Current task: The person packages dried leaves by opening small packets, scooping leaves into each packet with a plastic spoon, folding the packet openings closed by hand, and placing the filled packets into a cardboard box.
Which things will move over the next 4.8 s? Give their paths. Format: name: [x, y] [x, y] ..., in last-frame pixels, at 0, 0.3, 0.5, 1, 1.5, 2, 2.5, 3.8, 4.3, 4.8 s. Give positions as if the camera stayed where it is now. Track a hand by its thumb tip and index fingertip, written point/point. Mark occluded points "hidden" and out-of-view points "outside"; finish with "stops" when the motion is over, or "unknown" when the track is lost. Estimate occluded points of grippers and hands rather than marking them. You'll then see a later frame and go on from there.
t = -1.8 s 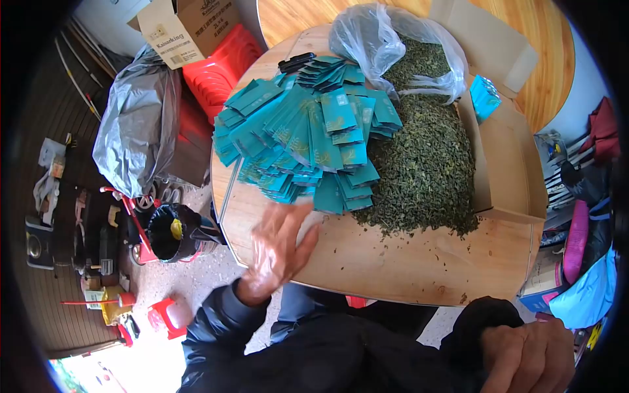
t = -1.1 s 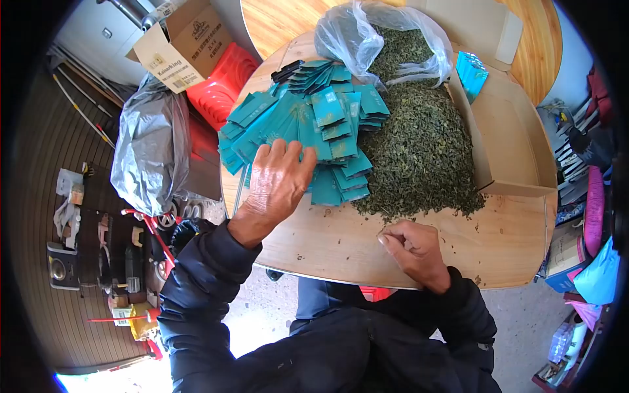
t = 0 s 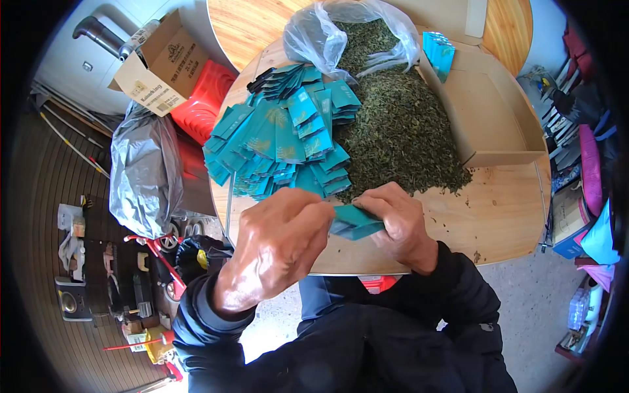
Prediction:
teal foil packet: [354, 222] [370, 201] [374, 208] [368, 217] [363, 221] [372, 223] [377, 229] [378, 222] [374, 220] [371, 219]
left hand: [317, 223]/[327, 212] [341, 208]/[343, 186] [343, 211]/[353, 194] [359, 232]/[378, 205] [363, 244]/[353, 211] [372, 235]/[361, 209] [368, 245]/[363, 219] [371, 238]/[364, 207] [371, 234]/[365, 206] [366, 233]/[359, 206]
right hand: [365, 224]/[359, 201] [360, 225]/[356, 211] [363, 233]/[356, 225] [359, 249]/[346, 235] [403, 232]/[403, 209] [392, 231]/[394, 222] [383, 235]/[378, 240] [386, 227]/[381, 226] [392, 231]/[383, 218] [481, 220]/[489, 200]

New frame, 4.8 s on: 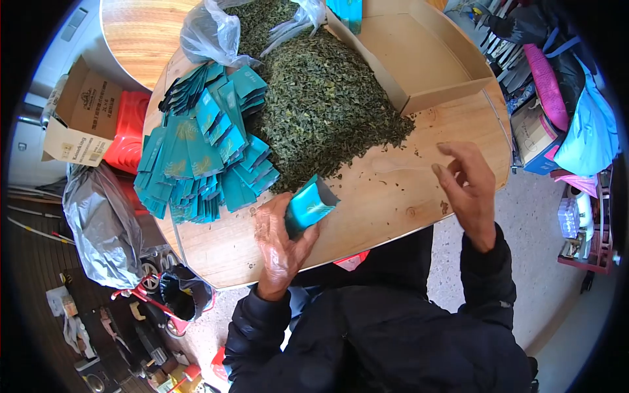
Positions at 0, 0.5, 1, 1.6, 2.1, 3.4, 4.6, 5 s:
teal foil packet: [310, 205] [286, 205] [278, 203] [293, 204] [297, 202] [311, 186] stops
clear plastic spoon: hidden [401, 171] [346, 184] [342, 155] [341, 155] [354, 155] [336, 172] [338, 165]
left hand: [311, 221]/[291, 197] [296, 218]/[269, 197] [291, 215]/[262, 199] [302, 217]/[273, 197] [303, 217]/[278, 198] [317, 201]/[292, 183] stops
right hand: [436, 171]/[439, 147] [415, 175]/[413, 160] [369, 170]/[371, 176] [357, 155]/[357, 148] [353, 152]/[352, 151] [375, 161]/[374, 157] [335, 157]/[340, 167] [354, 133]/[358, 145]

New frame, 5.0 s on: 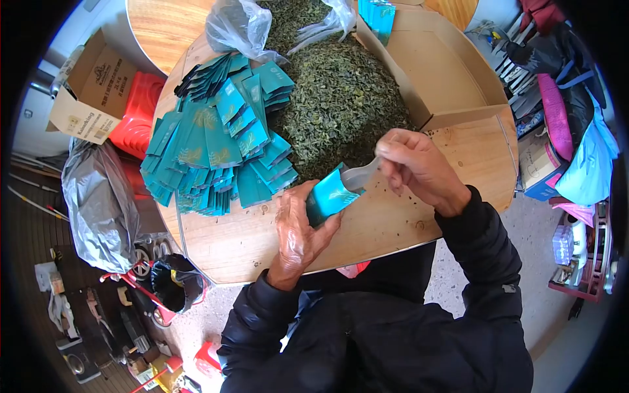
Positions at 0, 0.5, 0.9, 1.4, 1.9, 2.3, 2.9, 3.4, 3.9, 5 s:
clear plastic spoon: [363, 173] [386, 175] [376, 154] [382, 158] [385, 156] [368, 175] [362, 186] [389, 168] [372, 157] [373, 172]
right hand: [382, 143]/[383, 155] [402, 161]/[408, 170] [389, 148]/[392, 150] [401, 167]/[399, 160] [408, 169]/[407, 162] [395, 189]/[392, 181] [375, 164]/[375, 170] [419, 146]/[418, 152] [385, 151]/[389, 151] [402, 189]/[400, 180]

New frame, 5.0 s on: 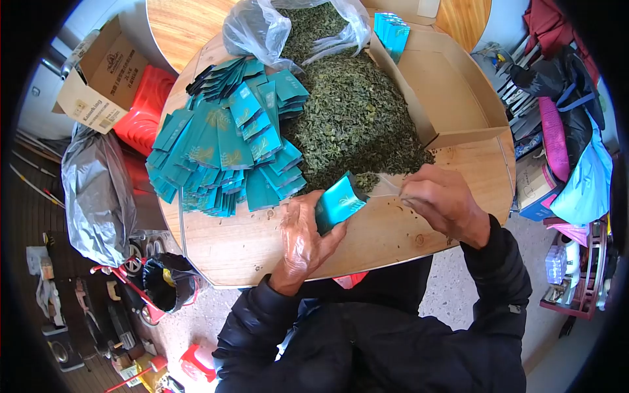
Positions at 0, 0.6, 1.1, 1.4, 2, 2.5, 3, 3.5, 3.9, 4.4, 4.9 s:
teal foil packet: [339, 202] [341, 204] [336, 205] [331, 204] [339, 203] [339, 202] [338, 204] [337, 206] [339, 214] [361, 215] [375, 216]
clear plastic spoon: [383, 185] [371, 196] [387, 197] [373, 177] [382, 170] [380, 180] [368, 193] [389, 189] [390, 186] [384, 184] [384, 184]
left hand: [337, 219]/[322, 192] [340, 221]/[327, 192] [342, 222]/[324, 195] [340, 222]/[317, 194] [341, 219]/[322, 193] [342, 217]/[321, 193] [342, 220]/[320, 192] [342, 223]/[317, 193] [357, 226]/[325, 191] [365, 232]/[337, 191] [357, 230]/[359, 202]
right hand: [408, 202]/[408, 193] [404, 222]/[394, 213] [412, 203]/[414, 200] [388, 185]/[392, 186] [403, 182]/[403, 178] [413, 198]/[412, 193] [403, 233]/[391, 221] [419, 205]/[417, 200] [411, 206]/[411, 190] [372, 230]/[377, 207] [387, 224]/[391, 200]

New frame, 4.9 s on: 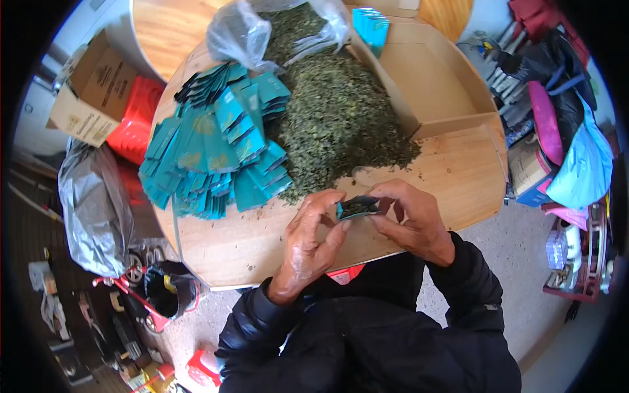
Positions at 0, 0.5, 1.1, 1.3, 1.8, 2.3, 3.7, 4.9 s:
teal foil packet: [358, 208] [361, 212] [361, 208] [364, 206] [363, 208] [359, 211] [358, 218] [421, 50]
left hand: [342, 224]/[341, 195] [345, 221]/[343, 203] [340, 219]/[332, 212] [343, 217]/[337, 211] [339, 214]/[335, 200] [349, 221]/[347, 205] [356, 220]/[354, 211] [315, 235]/[316, 229]
right hand: [372, 216]/[372, 192] [370, 219]/[367, 208] [371, 214]/[371, 205] [371, 211]/[373, 201] [374, 216]/[375, 207] [374, 219]/[369, 207] [372, 223]/[368, 211] [440, 38]/[435, 39]

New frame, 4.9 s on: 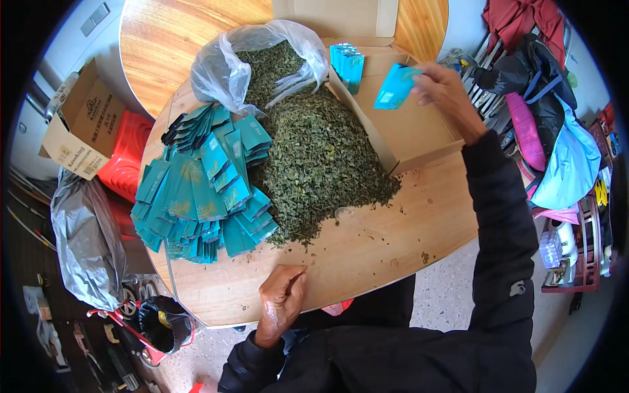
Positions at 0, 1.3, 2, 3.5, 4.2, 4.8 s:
teal foil packet: [396, 86] [356, 72] stops
teal foil packet: hidden hidden hidden [300, 285] [218, 298] [222, 299]
left hand: [303, 277]/[303, 271] [303, 276]/[304, 270] [305, 276]/[303, 268] [310, 302]/[288, 264] [240, 311]/[211, 286] [243, 313]/[209, 291]
right hand: [414, 73]/[409, 73] [359, 82]/[359, 82] [264, 150]/[265, 140] [327, 280]/[313, 278] [300, 316]/[286, 307] [287, 303]/[268, 276]

